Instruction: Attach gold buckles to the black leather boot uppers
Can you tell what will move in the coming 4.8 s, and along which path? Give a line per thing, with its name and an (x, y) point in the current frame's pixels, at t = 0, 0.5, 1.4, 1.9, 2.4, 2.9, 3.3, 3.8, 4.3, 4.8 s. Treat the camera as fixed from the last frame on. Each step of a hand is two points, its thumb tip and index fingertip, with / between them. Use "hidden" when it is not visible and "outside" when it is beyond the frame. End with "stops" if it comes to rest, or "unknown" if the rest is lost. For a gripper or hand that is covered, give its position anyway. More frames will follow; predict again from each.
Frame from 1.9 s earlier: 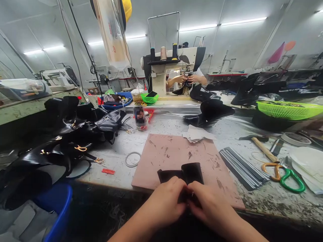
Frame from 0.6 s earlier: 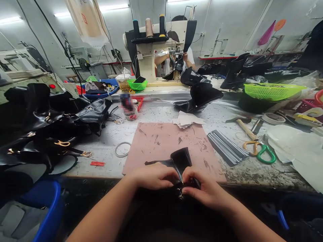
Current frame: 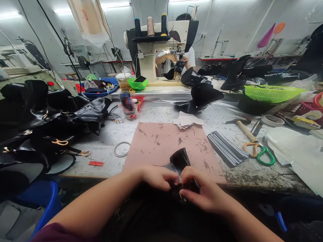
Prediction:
left hand: (167, 190)/(178, 195) (172, 171)/(178, 170) (175, 172)/(182, 169) (171, 167)/(172, 166) (176, 178)/(177, 166) (175, 174)/(174, 169) (168, 171)/(171, 175) (171, 174)/(177, 170) (172, 177)/(176, 172) (172, 181)/(178, 175)
right hand: (183, 190)/(183, 187) (182, 180)/(179, 177) (184, 169)/(181, 170) (182, 180)/(178, 175) (182, 182)/(182, 174) (182, 179)/(183, 174) (181, 178)/(180, 174) (182, 179)/(181, 175) (182, 179)/(178, 175) (178, 180)/(176, 175)

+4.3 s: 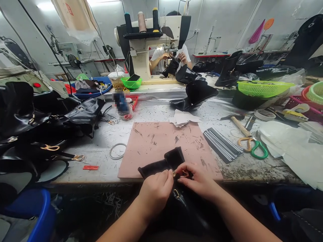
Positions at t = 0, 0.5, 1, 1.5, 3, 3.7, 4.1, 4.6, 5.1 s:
gold buckle: (182, 174) (181, 175) (180, 178) (177, 175) (173, 176) (173, 175) (176, 175) (178, 175) (179, 178)
left hand: (169, 179)/(173, 172) (170, 182)/(175, 176) (170, 181)/(170, 180) (165, 185)/(171, 177) (166, 183)/(170, 179) (170, 181)/(172, 175) (171, 178)/(170, 175) (172, 183)/(171, 175) (173, 188)/(176, 177)
right hand: (180, 179)/(176, 175) (176, 181)/(174, 175) (175, 184)/(176, 178) (182, 179)/(180, 187) (179, 185)/(174, 189) (180, 185)/(177, 191) (183, 188)/(182, 193) (176, 180)/(169, 174) (181, 186)/(175, 180)

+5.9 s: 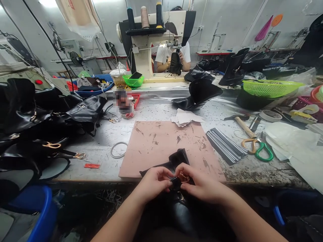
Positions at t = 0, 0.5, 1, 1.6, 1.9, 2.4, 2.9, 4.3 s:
black leather boot upper: (176, 193) (176, 193) (178, 197) (179, 196) (178, 195) (178, 195) (180, 195) (180, 187)
left hand: (173, 184)/(174, 179) (179, 185)/(175, 182) (182, 189)/(181, 186) (172, 187)/(178, 185) (171, 185)/(178, 185) (173, 184)/(175, 182) (177, 186)/(176, 180) (174, 167)/(170, 162)
right hand: (184, 186)/(177, 179) (179, 181)/(176, 174) (183, 193)/(177, 177) (183, 192)/(179, 184) (183, 192)/(181, 184) (183, 192)/(181, 182) (187, 189)/(179, 180) (195, 181)/(188, 169)

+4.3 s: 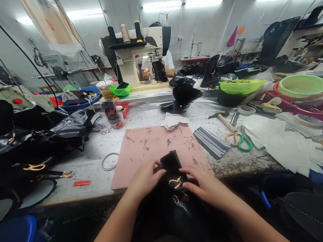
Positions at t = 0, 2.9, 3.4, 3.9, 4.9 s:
black leather boot upper: (173, 190) hidden (139, 155) (141, 157) (136, 156)
white toe reinforcement sheet: hidden (173, 118) (180, 161) (178, 158) (169, 165)
right hand: (185, 181)/(179, 171) (179, 108)/(176, 111) (194, 152)/(195, 156) (177, 152)/(178, 149) (168, 165)/(165, 171)

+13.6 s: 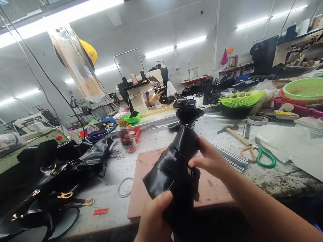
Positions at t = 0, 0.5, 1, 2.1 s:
black leather boot upper: (173, 175) (178, 179) (182, 180) (157, 178)
left hand: (172, 192)/(176, 168) (176, 199)/(172, 161) (176, 211)/(173, 186) (163, 205)/(163, 194)
right hand: (188, 160)/(185, 142) (183, 149)/(184, 150) (194, 193)/(184, 192) (166, 204)/(171, 190)

